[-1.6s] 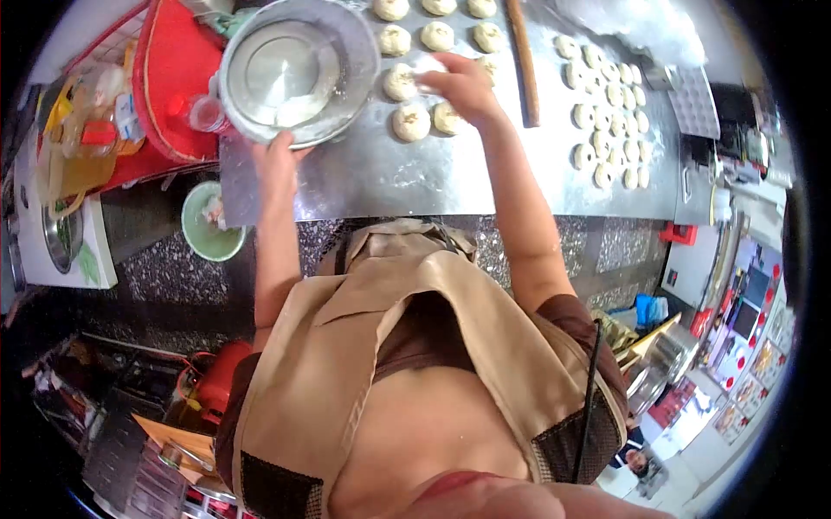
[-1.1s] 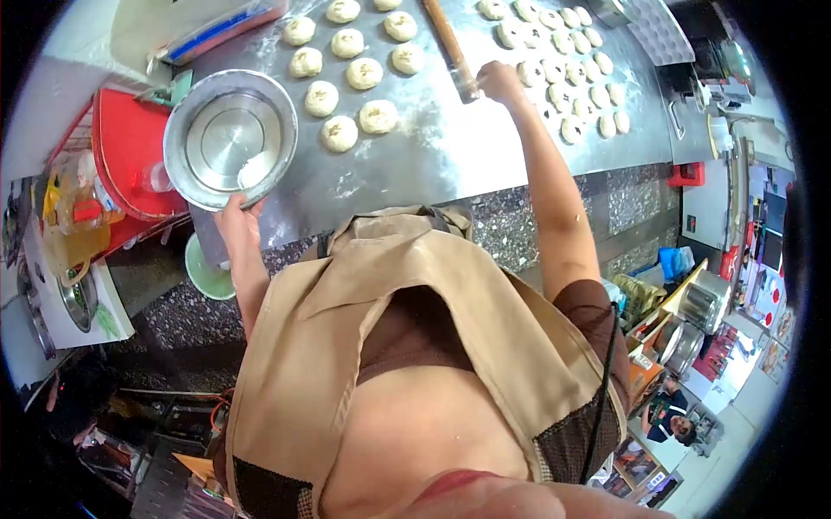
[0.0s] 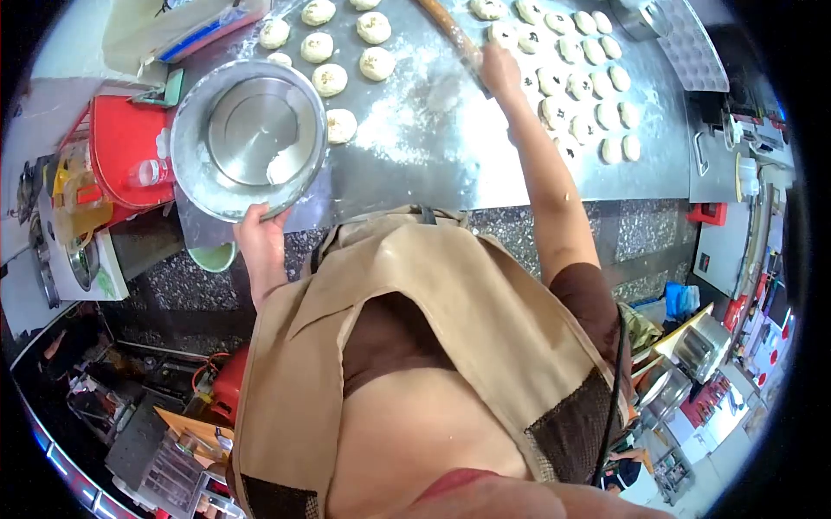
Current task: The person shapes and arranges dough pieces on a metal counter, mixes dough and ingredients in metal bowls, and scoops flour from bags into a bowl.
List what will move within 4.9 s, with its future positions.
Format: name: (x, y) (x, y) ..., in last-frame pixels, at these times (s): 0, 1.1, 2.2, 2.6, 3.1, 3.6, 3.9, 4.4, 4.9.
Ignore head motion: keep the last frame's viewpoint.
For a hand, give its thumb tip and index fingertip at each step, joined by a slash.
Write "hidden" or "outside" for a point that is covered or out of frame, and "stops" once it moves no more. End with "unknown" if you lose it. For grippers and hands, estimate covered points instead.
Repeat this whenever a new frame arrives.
metal mixing bowl: (249, 140) (557, 51) (720, 290) (740, 269) (744, 298) (734, 318) (727, 337) (715, 373) (694, 395)
left hand: (261, 204)/(261, 188) (529, 104)/(528, 99) (721, 272)/(722, 270) (737, 257)/(736, 252) (743, 285)/(741, 285) (738, 308)/(736, 310) (733, 327)/(729, 330) (719, 363)/(716, 365) (699, 386)/(696, 387)
right hand: (479, 64)/(476, 66) (552, 170)/(569, 155) (717, 309)/(719, 309) (743, 284)/(744, 282) (745, 305)/(746, 305) (738, 337)/(739, 337) (733, 351)/(732, 352) (731, 355)/(730, 356) (720, 386)/(719, 387)

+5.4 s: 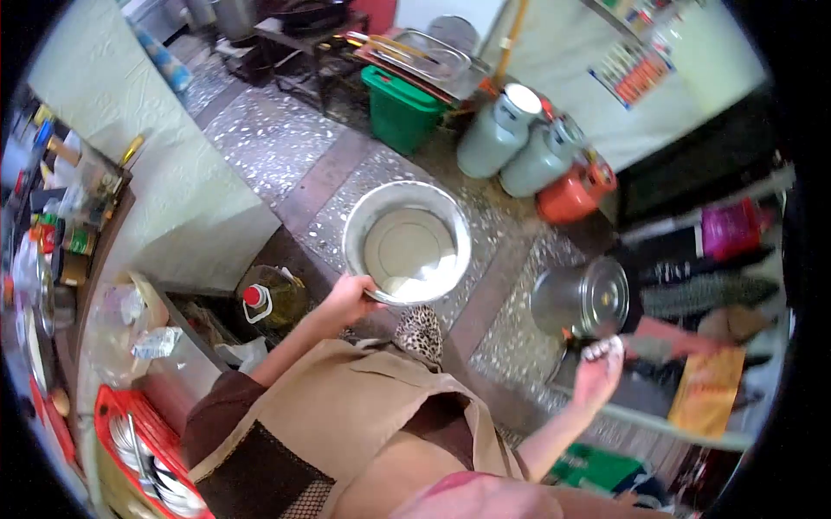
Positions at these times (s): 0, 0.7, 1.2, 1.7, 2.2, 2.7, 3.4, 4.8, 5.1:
metal mixing bowl: (406, 243) (288, 55) (227, 27) (128, 74) (79, 116) (34, 208) (46, 191) (26, 295) (29, 298)
white plastic scoop bowl: hidden hidden hidden (61, 323) (61, 323) (61, 323) (61, 323) (17, 292) (13, 293)
left hand: (372, 285)/(377, 272) (270, 79)/(257, 74) (216, 44)/(205, 49) (130, 85)/(128, 91) (85, 117)/(83, 127) (41, 188)/(42, 198) (42, 189)/(45, 191) (27, 281)/(36, 291) (29, 282)/(38, 290)
right hand: (612, 354)/(612, 340) (288, 63)/(282, 54) (224, 27)/(220, 27) (129, 68)/(125, 72) (83, 105)/(81, 107) (29, 188)/(27, 190) (60, 327)/(66, 331) (21, 300)/(18, 304) (18, 298)/(14, 302)

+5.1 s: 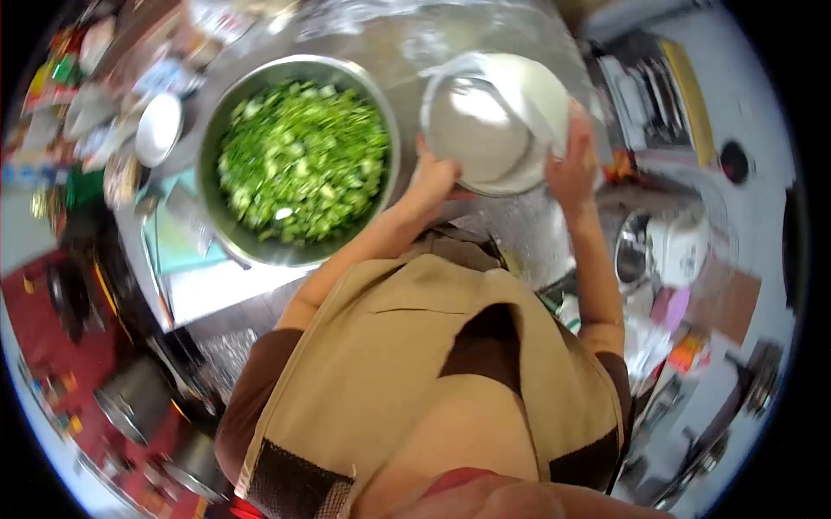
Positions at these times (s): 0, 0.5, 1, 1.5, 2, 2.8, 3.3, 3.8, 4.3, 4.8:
metal mixing bowl: (491, 127) (619, 210) (648, 296) (654, 298) (632, 300) (630, 312) (636, 335) (643, 344) (640, 338) (645, 313)
white plastic scoop bowl: (526, 96) (680, 251) (670, 348) (620, 389) (616, 377) (610, 359) (619, 376) (649, 376) (653, 377) (601, 375)
left hand: (461, 166)/(433, 136) (591, 222)/(592, 213) (642, 290)/(637, 288) (658, 289)/(654, 284) (641, 300)/(634, 295) (641, 309)/(637, 303) (648, 325)/(642, 320) (650, 331)/(646, 325) (647, 326)/(644, 318) (654, 313)/(650, 305)
right hand: (557, 139)/(570, 107) (640, 255)/(660, 253) (651, 351)/(650, 351) (614, 387)/(606, 394) (582, 352)/(579, 352) (603, 355)/(600, 353) (604, 382)/(600, 382) (633, 381)/(636, 389) (638, 378)/(643, 388) (600, 359)/(600, 359)

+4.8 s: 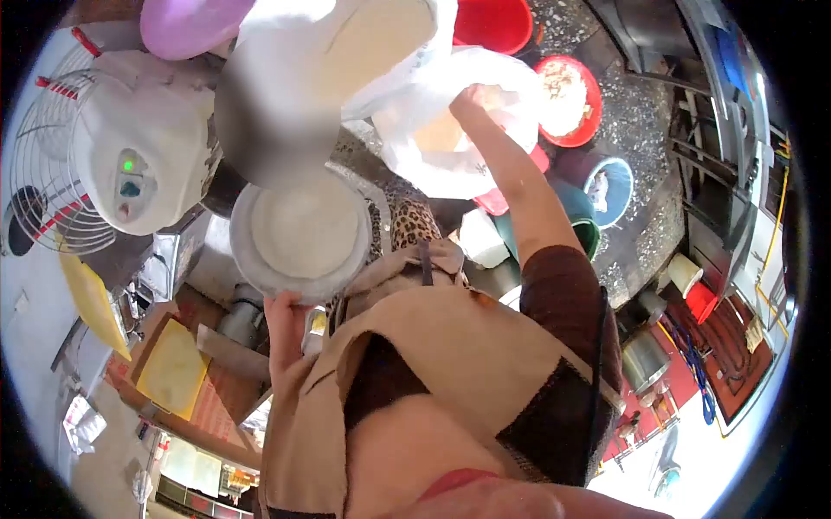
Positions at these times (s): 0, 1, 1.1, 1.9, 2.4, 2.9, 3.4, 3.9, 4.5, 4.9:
metal mixing bowl: (301, 234) (326, 228) (330, 229) (381, 241) (364, 251) (352, 233) (314, 255) (323, 246) (361, 230) (359, 246)
white plastic scoop bowl: (491, 99) (436, 108) (452, 111) (475, 204) (386, 249) (510, 140) (456, 123) (419, 115) (478, 135) (452, 213)
left hand: (295, 293)/(289, 270) (308, 290)/(303, 268) (311, 290)/(307, 266) (346, 287)/(340, 245) (345, 294)/(326, 244) (327, 292)/(319, 260) (318, 318)/(307, 299) (322, 313)/(312, 289) (335, 287)/(330, 255) (337, 292)/(337, 258)
right hand: (453, 96)/(453, 78) (446, 114)/(445, 101) (464, 123)/(461, 106) (503, 251)/(515, 211) (435, 276)/(432, 259) (520, 165)/(547, 140) (445, 106)/(451, 92) (433, 109)/(434, 100) (516, 172)/(518, 150) (486, 254)/(502, 215)

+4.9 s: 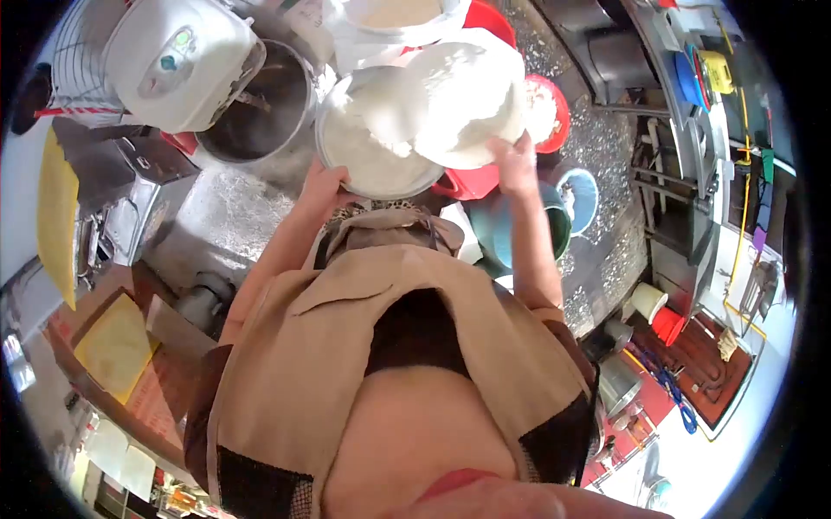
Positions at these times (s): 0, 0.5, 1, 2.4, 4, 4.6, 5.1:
metal mixing bowl: (379, 134) (318, 191) (251, 318) (277, 445) hidden (281, 448) (281, 448)
white plastic scoop bowl: (465, 104) (354, 166) (224, 325) (332, 185) (479, 81) (343, 100) (224, 444)
left hand: (349, 175)/(351, 152) (312, 220)/(306, 188) (291, 325)/(275, 305) (287, 429)/(285, 418) (298, 222)/(291, 215) (287, 312)/(281, 298) (343, 438)/(339, 432)
right hand: (492, 138)/(502, 110) (405, 184)/(409, 137) (273, 259)/(239, 228) (383, 184)/(394, 157) (496, 109)/(487, 98) (397, 100)/(385, 87) (223, 419)/(215, 416)

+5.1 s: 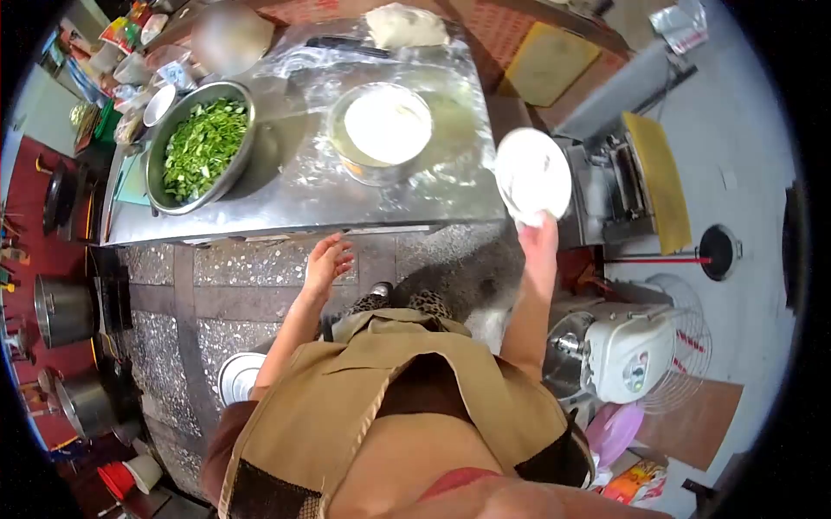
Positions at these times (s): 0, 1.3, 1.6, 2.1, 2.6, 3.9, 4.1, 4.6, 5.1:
metal mixing bowl: (380, 131) (359, 135) (319, 134) (316, 133) (288, 170) (63, 287) (54, 271) (52, 194) (69, 116)
white plastic scoop bowl: (532, 176) (424, 57) (424, 57) (424, 57) (424, 57) hidden hidden hidden hidden
left hand: (342, 245)/(343, 237) (328, 161)/(331, 162) (291, 163)/(299, 167) (290, 166)/(298, 172) (271, 219)/(271, 217) (55, 311)/(58, 307) (45, 293)/(48, 287) (41, 205)/(46, 197) (56, 124)/(63, 116)
right hand: (538, 213)/(534, 191) (394, 105)/(385, 106) (349, 102)/(345, 104) (343, 99)/(338, 100) (307, 129)/(294, 120) (65, 264)/(64, 263) (58, 250)/(57, 249) (59, 183)/(61, 174) (77, 106)/(80, 100)

